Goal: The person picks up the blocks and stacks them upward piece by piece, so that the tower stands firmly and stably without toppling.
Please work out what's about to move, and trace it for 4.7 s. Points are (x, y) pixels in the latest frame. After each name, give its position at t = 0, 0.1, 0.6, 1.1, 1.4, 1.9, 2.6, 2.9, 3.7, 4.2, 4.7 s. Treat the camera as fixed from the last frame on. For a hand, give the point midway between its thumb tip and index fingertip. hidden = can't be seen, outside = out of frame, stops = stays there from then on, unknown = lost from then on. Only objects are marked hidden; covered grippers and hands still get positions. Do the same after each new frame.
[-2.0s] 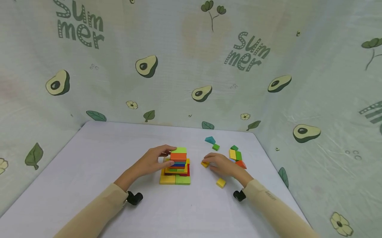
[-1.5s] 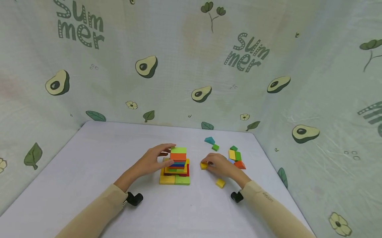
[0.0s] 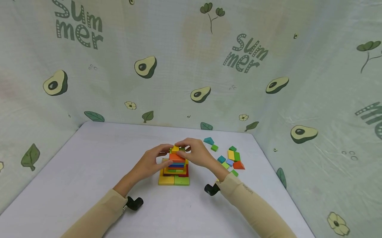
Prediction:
green square block: (214, 148) (214, 148) (214, 148) (214, 148) (214, 148) (214, 150) (207, 149) (194, 144) (181, 149) stops
right hand: (176, 151) (175, 151) (182, 148) (215, 149) (217, 150) (214, 153) (209, 149) (194, 147) (182, 151) (200, 158) (217, 182)

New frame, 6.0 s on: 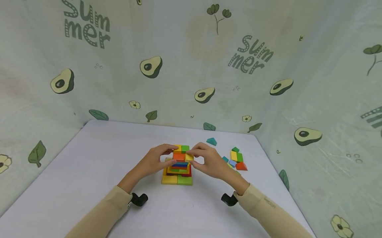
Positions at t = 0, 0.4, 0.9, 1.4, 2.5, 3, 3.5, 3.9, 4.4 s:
yellow square block: (189, 157) (185, 156) (181, 155) (178, 154) stops
light green square block: (228, 166) (228, 166) (228, 166) (228, 166) (228, 166) (227, 167) (224, 169) (213, 164) (192, 156)
right hand: (189, 161) (186, 160) (185, 161) (181, 160) (221, 165) (229, 171) (226, 173) (214, 167) (192, 159)

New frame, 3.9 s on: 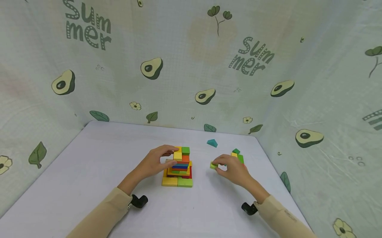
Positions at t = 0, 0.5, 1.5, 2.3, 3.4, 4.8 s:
light green square block: (214, 166) (193, 157) (185, 156) stops
green square block: hidden hidden hidden hidden (237, 177) (183, 148)
right hand: (215, 169) (193, 161) (186, 161) (202, 157) (238, 180) (184, 150)

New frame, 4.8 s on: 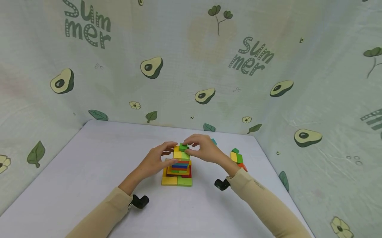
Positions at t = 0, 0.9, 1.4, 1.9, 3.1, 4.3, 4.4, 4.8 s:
teal square block: hidden hidden hidden hidden (222, 160) (188, 147) stops
right hand: (184, 150) (182, 149) (181, 149) (198, 150) (224, 161) (188, 149) stops

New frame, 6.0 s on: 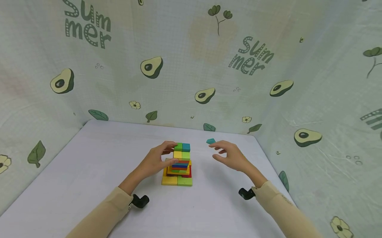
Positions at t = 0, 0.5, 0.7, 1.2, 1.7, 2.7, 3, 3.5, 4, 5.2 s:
light blue square block: hidden (232, 164) (232, 164) (232, 164) (227, 167) (191, 153) (187, 153) (184, 153) (182, 154) (179, 152)
right hand: (212, 153) (230, 165) (233, 165) (234, 168) (229, 169) (192, 156) (188, 158) (185, 158) (184, 155) (182, 156)

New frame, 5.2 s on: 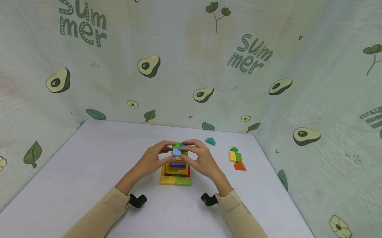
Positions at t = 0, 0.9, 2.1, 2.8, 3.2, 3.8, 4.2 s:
right hand: (180, 155) (179, 155) (185, 148) (203, 145) (231, 147) (236, 150) (237, 150)

